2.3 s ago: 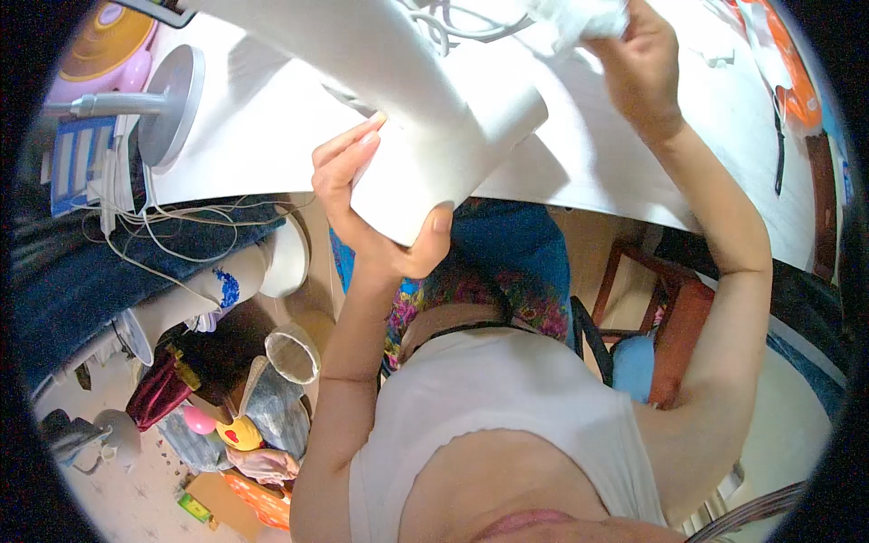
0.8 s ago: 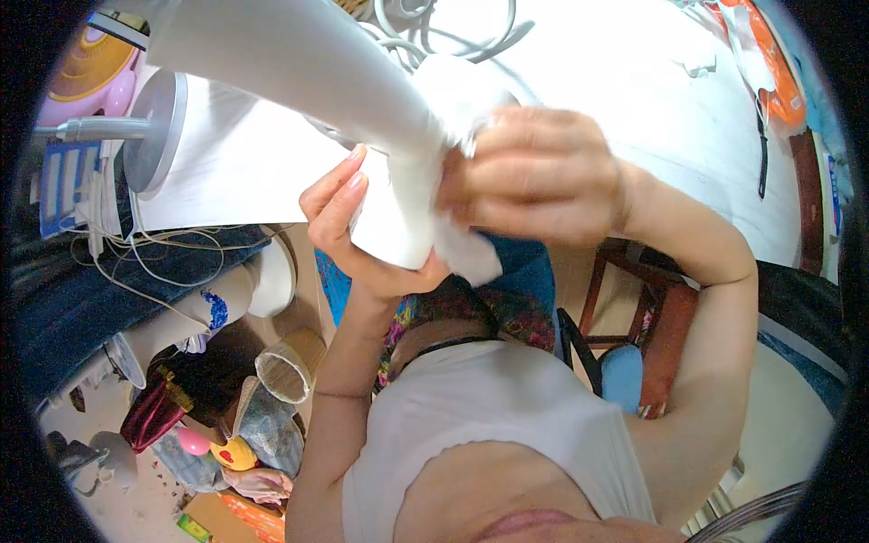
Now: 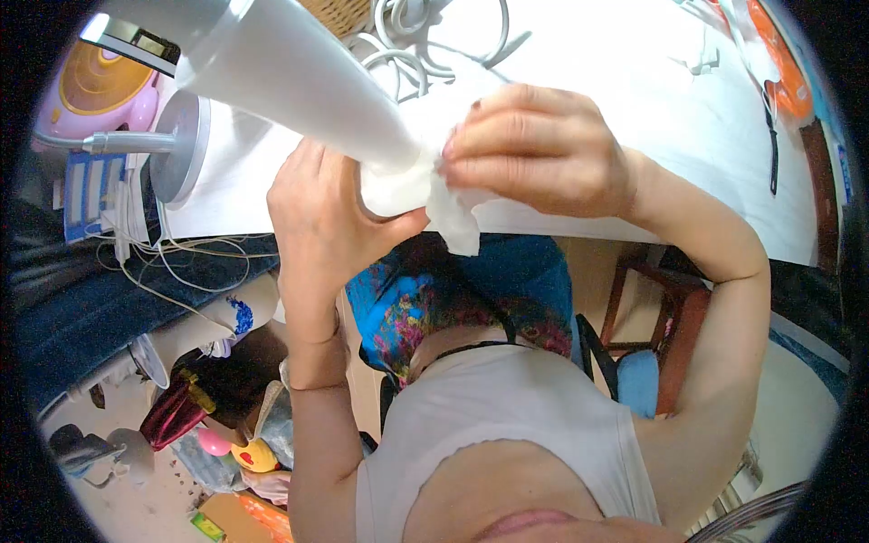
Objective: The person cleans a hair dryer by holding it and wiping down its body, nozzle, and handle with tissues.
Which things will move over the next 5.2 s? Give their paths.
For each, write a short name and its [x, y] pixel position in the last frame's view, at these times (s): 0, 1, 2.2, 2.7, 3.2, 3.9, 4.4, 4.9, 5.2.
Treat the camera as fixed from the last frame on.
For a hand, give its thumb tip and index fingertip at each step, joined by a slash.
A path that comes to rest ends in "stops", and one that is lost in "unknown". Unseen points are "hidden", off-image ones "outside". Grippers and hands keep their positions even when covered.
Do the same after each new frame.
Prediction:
white hair dryer with cord: [380, 136] [391, 138] [399, 143] [407, 139] [406, 161] [421, 166] [417, 168] [409, 169] [422, 170]
crumpled white tissue: [452, 197] [451, 201] [477, 188] [488, 88] [473, 134] [484, 203] [489, 179] [448, 187] [506, 177]
left hand: [413, 195]/[384, 143] [432, 214]/[368, 133] [439, 214]/[373, 140] [439, 208]/[373, 138] [412, 205]/[351, 135] [439, 236]/[362, 146] [432, 237]/[361, 159] [430, 228]/[354, 158] [442, 231]/[357, 152]
right hand: [477, 176]/[470, 167] [470, 185]/[456, 167] [470, 171]/[471, 154] [487, 94]/[482, 109] [477, 155]/[451, 107] [508, 205]/[471, 192] [515, 221]/[464, 195] [483, 210]/[437, 187] [524, 204]/[487, 185]

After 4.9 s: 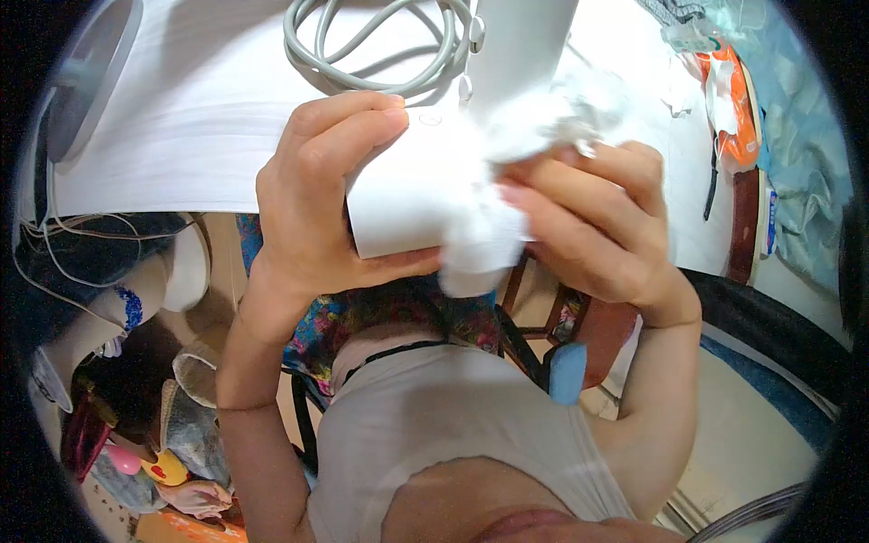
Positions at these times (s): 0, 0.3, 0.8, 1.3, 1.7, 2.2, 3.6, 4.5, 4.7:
white hair dryer with cord: [462, 149] [483, 156] [468, 157] [466, 148] [469, 147] [454, 165] [474, 185] [465, 153] [458, 186]
crumpled white tissue: [502, 183] [565, 187] [500, 201] [521, 205] [498, 8] [416, 65] [526, 110] [537, 56] [504, 116]
left hand: [447, 226]/[409, 114] [462, 231]/[426, 107] [455, 227]/[422, 113] [447, 234]/[407, 99] [447, 225]/[400, 89] [445, 225]/[375, 80] [468, 236]/[348, 73] [459, 241]/[363, 81] [463, 223]/[347, 64]
right hand: [529, 217]/[509, 184] [562, 215]/[560, 195] [517, 230]/[503, 213] [529, 226]/[526, 193] outside [459, 71]/[468, 60] [560, 124]/[556, 110] [551, 31]/[526, 21] [540, 135]/[518, 120]

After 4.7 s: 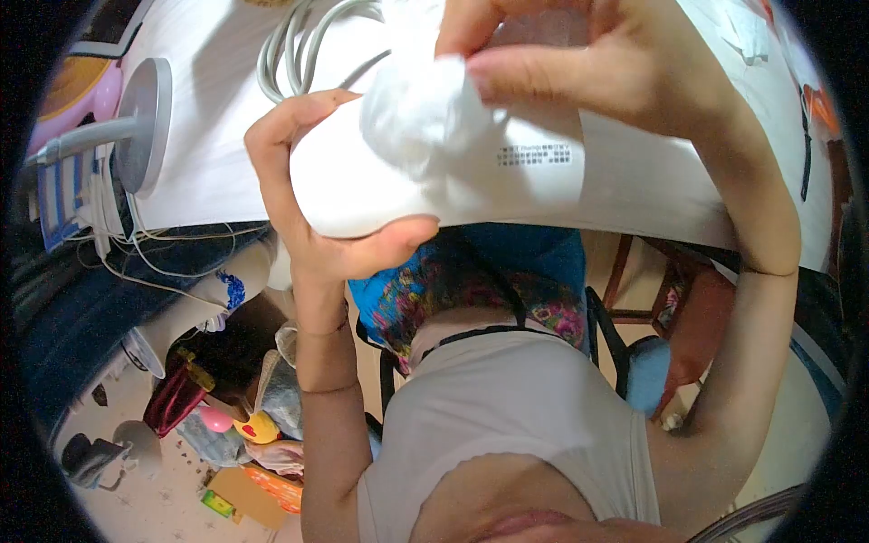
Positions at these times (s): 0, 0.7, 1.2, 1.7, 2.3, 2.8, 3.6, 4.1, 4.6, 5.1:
white hair dryer with cord: [434, 183] [378, 158] [445, 146] [419, 141] [427, 163] [445, 123] [533, 310] [484, 228] [428, 101] [337, 75]
crumpled white tissue: [418, 109] [420, 220] [526, 230] [485, 221] [493, 194] [557, 151] [625, 324] [591, 155] [499, 9] [443, 11]
left hand: [441, 222]/[305, 94] [451, 216]/[350, 87] [449, 210]/[368, 84] [440, 207]/[353, 84] [441, 201]/[342, 111] [451, 229]/[350, 127] [346, 120]/[344, 64] [200, 137]/[175, 123] [316, 61]/[354, 10] [360, 62]/outside
right hand: [473, 116]/[443, 106] [476, 204]/[454, 171] [558, 222]/[533, 199] [520, 231]/[487, 214] [504, 171]/[491, 149] [543, 218]/[512, 70] [640, 358]/[597, 291] [675, 243]/[487, 68] [596, 71]/outside [434, 58]/[425, 12]

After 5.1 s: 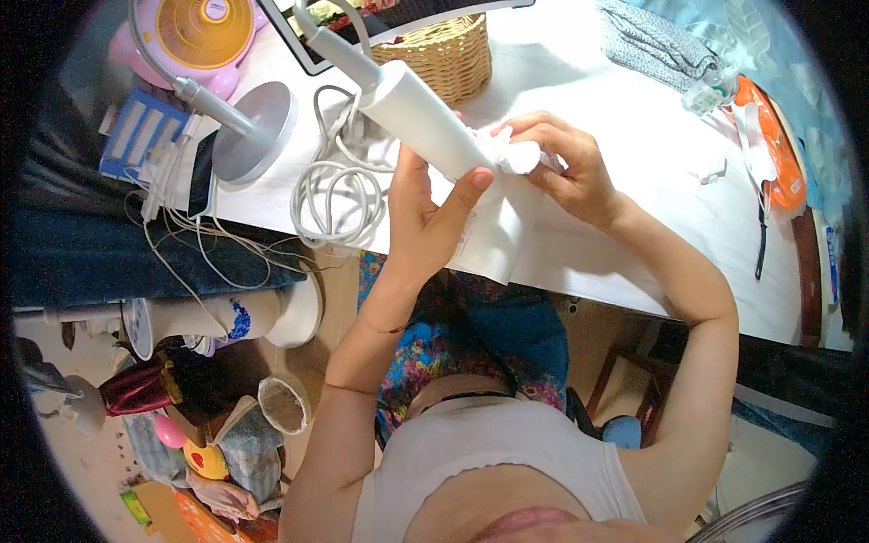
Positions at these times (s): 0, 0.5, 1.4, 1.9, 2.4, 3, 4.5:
white hair dryer with cord: [464, 170] [455, 181] [484, 200] [483, 192] [524, 165] [498, 143] [507, 161]
crumpled white tissue: [516, 153] [516, 238] [493, 251] [573, 149] [542, 142] [505, 221] [572, 151]
left hand: [487, 168]/[452, 120] [452, 138]/[456, 90] [537, 219]/[502, 159] [405, 290]/[461, 164] [523, 153]/[505, 129] [519, 149]/[479, 159] [534, 188]/[501, 151]
right hand: [507, 176]/[508, 152] [514, 216]/[509, 197] [537, 252]/[531, 242] [598, 119]/[586, 108] [563, 170]/[545, 160] [552, 220]/[543, 205] [696, 72]/[735, 73]

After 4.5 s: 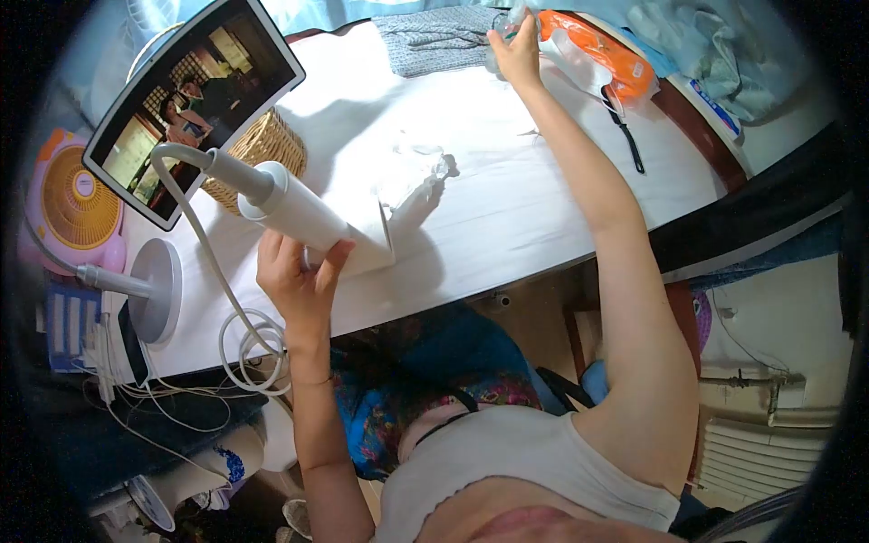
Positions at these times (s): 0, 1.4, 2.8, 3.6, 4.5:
crumpled white tissue: [414, 174] [414, 174] [369, 232] [374, 186] [373, 182]
small clear spray bottle: [505, 38] [402, 209] [463, 126] hidden hidden
left hand: [357, 237]/[319, 223] [357, 235]/[318, 220] [357, 236]/[321, 223] [377, 272]/[328, 223] [380, 273]/[328, 225]
right hand: [486, 37]/[523, 14] [407, 213]/[378, 168] [384, 256]/[374, 247] [385, 209]/[386, 205] [378, 195]/[380, 204]

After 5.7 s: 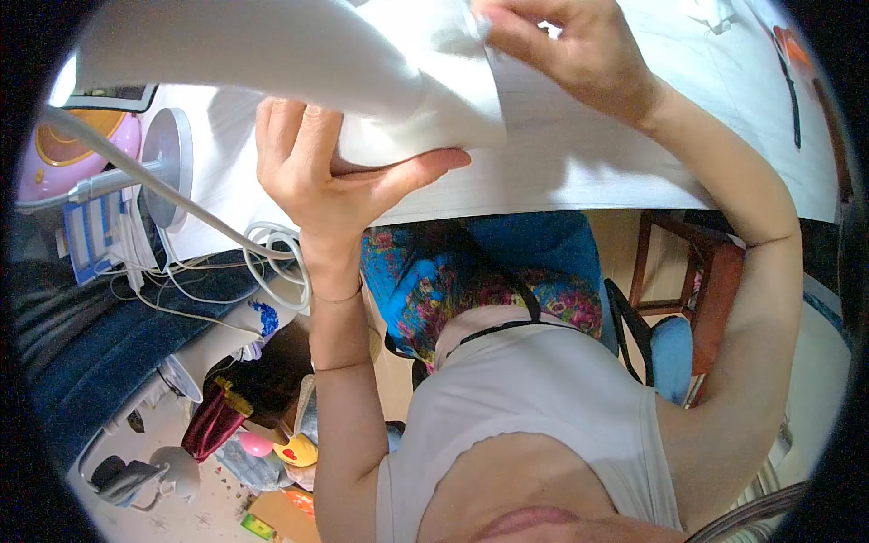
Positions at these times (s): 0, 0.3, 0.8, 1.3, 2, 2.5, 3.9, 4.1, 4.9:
white hair dryer with cord: [387, 88] [392, 101] [394, 96] [395, 88] [392, 78] [395, 72] [386, 78] [385, 78] [358, 60]
crumpled white tissue: [448, 24] [517, 17] [535, 10] [444, 27] [466, 38] [459, 24] [441, 57] [436, 57] [432, 43]
left hand: [457, 150]/[377, 79] [460, 162]/[378, 87] [468, 164]/[373, 77] [448, 145]/[371, 71] [449, 137]/[372, 65] [454, 129]/[380, 60] [450, 126]/[371, 58] [451, 131]/[374, 65] [422, 162]/[337, 92]
right hand: [474, 29]/[476, 43] outside outside [491, 67]/[475, 45] [500, 62]/[499, 48] [490, 41]/[488, 29] [469, 65]/[459, 52] [480, 73]/[467, 57] [463, 88]/[434, 80]

